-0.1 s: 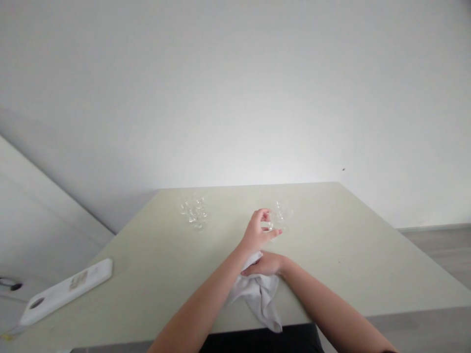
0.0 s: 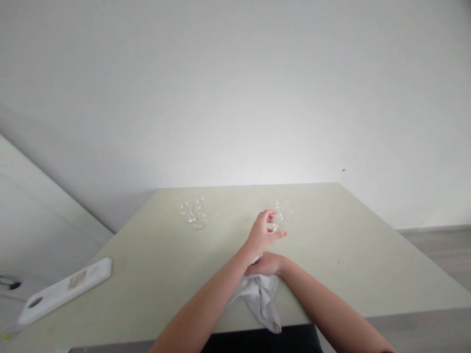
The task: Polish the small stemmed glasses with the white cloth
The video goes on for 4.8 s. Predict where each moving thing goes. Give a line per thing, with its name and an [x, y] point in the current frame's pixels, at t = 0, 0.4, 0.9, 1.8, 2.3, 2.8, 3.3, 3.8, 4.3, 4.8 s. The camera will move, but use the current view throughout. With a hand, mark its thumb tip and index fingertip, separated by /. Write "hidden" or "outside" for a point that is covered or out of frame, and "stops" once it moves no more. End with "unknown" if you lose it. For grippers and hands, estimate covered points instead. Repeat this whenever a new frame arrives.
white cloth: [260, 293] [255, 283] [251, 273] [253, 244] [255, 251] [258, 248] stops
small clear stemmed glass: [272, 225] [284, 228] stops
small clear stemmed glass: [197, 216] [197, 216] [197, 216] [195, 217] [244, 240] [248, 233] stops
left hand: [285, 234]/[277, 214] [294, 237]/[283, 220] [234, 216]/[224, 211] [207, 213]/[188, 212] [249, 248]/[252, 231] [240, 224]/[241, 234] [237, 224]/[241, 224] [238, 226]/[239, 226] [237, 223]/[239, 224] [238, 222]/[241, 227]

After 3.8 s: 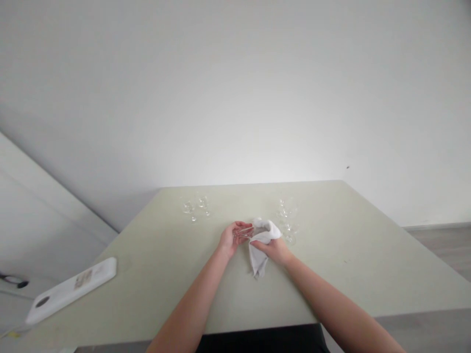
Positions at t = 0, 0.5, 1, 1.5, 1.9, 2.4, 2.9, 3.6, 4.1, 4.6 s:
white cloth: [261, 246] [261, 245] [260, 244] [258, 244] [260, 249] [260, 250] [258, 248] [258, 261] [258, 260] [259, 264]
small clear stemmed glass: [252, 231] [252, 230] [252, 232] [252, 233] [252, 231] [251, 230] [249, 233] [251, 243] [250, 241] [248, 236]
left hand: [242, 224]/[244, 224] [241, 222]/[244, 223] [242, 221]/[245, 225] [240, 219]/[244, 225] [240, 220]/[238, 234] [239, 221]/[240, 233] [235, 222]/[234, 230] [238, 222]/[237, 234] [237, 221]/[236, 233] [234, 219]/[234, 230]
right hand: [253, 243]/[255, 233] [254, 241]/[256, 234] [254, 241]/[256, 233] [253, 245]/[256, 233] [256, 237]/[258, 233] [257, 235]/[258, 234] [258, 235]/[253, 232] [251, 249]/[249, 244] [253, 247]/[254, 242] [259, 235]/[253, 244]

